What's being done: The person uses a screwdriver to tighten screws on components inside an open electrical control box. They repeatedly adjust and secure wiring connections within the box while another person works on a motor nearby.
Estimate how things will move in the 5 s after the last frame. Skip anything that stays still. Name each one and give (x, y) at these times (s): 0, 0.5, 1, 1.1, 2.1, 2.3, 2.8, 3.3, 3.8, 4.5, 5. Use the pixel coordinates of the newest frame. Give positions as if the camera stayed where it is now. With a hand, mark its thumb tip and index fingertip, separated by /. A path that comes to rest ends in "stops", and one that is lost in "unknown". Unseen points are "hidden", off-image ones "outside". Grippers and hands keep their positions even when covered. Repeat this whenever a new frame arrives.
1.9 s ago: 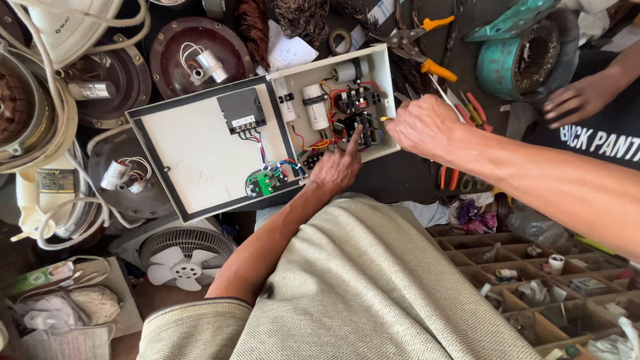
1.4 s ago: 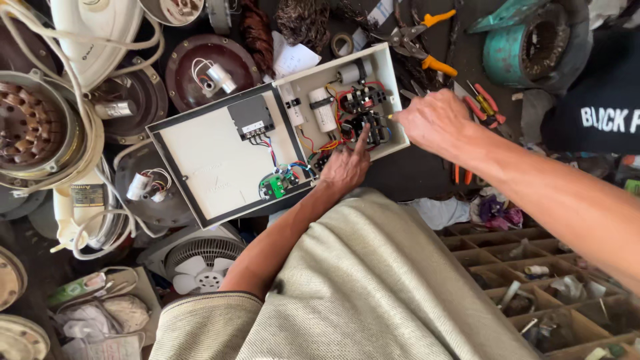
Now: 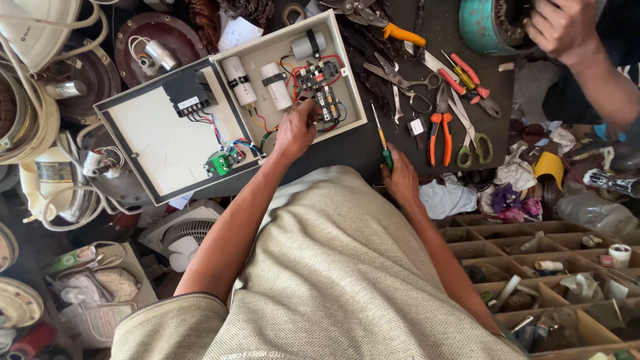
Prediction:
green-handled screwdriver with yellow sleeve: (383, 141) (385, 133) (385, 131) (384, 129) (369, 158) (365, 165) hidden hidden hidden hidden hidden
left hand: (310, 124)/(316, 112) (312, 129)/(326, 114) (318, 127)/(335, 104) (318, 127)/(335, 105) (312, 127)/(328, 87) (314, 128)/(326, 82) (318, 125)/(318, 79) (311, 125)/(316, 82) (309, 127)/(314, 85) (317, 135)/(321, 130) (309, 156)/(311, 146)
right hand: (383, 166)/(390, 142) (388, 156)/(395, 135) (388, 154)/(396, 133) (387, 154)/(395, 133) (334, 127)/(330, 118) (333, 118)/(332, 122) (339, 118)/(335, 119) (336, 123)/(332, 115) (334, 121)/(329, 115) (336, 117)/(334, 114) (328, 119)/(330, 119)

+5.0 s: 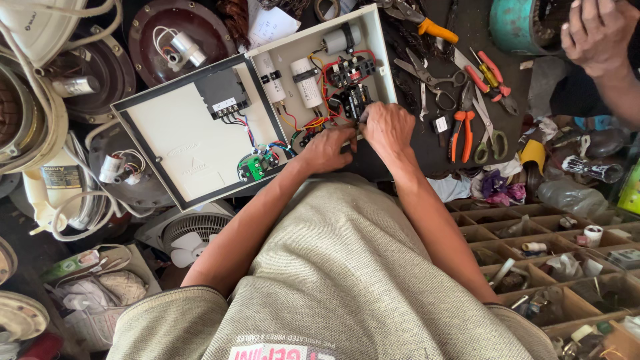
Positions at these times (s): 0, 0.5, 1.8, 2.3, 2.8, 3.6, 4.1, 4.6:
left hand: (348, 156)/(350, 147) (340, 136)/(343, 131) (339, 121)/(343, 109) (343, 122)/(349, 116) (323, 105)/(327, 93) (332, 104)/(325, 61) (347, 127)/(328, 77) (355, 124)/(325, 82)

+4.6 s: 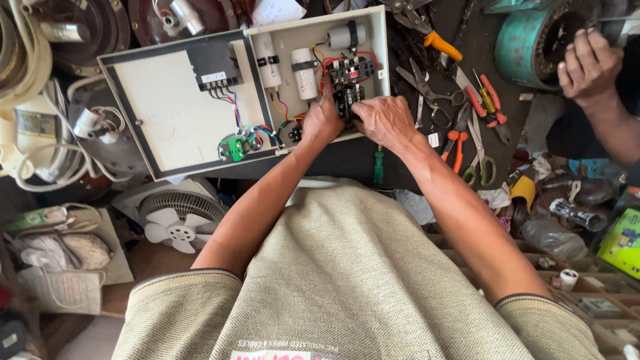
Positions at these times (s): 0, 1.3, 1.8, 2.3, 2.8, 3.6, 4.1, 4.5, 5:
green-handled screwdriver with yellow sleeve: (379, 162) (379, 162) (379, 162) (379, 162) (379, 162) (379, 162) (452, 159) (416, 158) (390, 150)
right hand: (360, 116)/(363, 116) (366, 142)/(361, 124) (376, 134)/(370, 120) (367, 123)/(366, 118) (364, 116)/(364, 115) (377, 175)/(390, 153) (447, 179)/(455, 164) (418, 183)/(428, 173) (400, 174)/(405, 164)

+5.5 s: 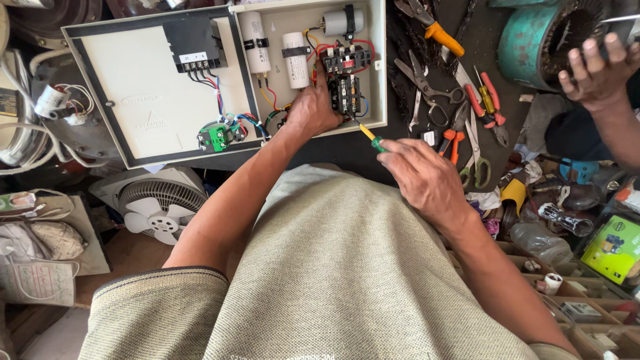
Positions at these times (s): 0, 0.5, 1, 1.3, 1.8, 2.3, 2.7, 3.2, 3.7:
green-handled screwdriver with yellow sleeve: (373, 139) (365, 131) (367, 124) (368, 128) (372, 131) (374, 128) (381, 125) (370, 132) (370, 132)
left hand: (337, 115)/(310, 59) (334, 114)/(309, 61) (338, 116)/(308, 60) (342, 117)/(309, 59) (325, 97)/(309, 58) (324, 97)/(315, 73) (317, 94)/(318, 65) (319, 93)/(321, 75) (324, 95)/(327, 77)
right hand: (387, 162)/(385, 154) (368, 137)/(356, 115) (364, 130)/(369, 100) (362, 133)/(371, 101) (381, 135)/(386, 99) (376, 131)/(387, 97) (386, 128)/(393, 96) (372, 135)/(373, 103) (373, 137)/(375, 108)

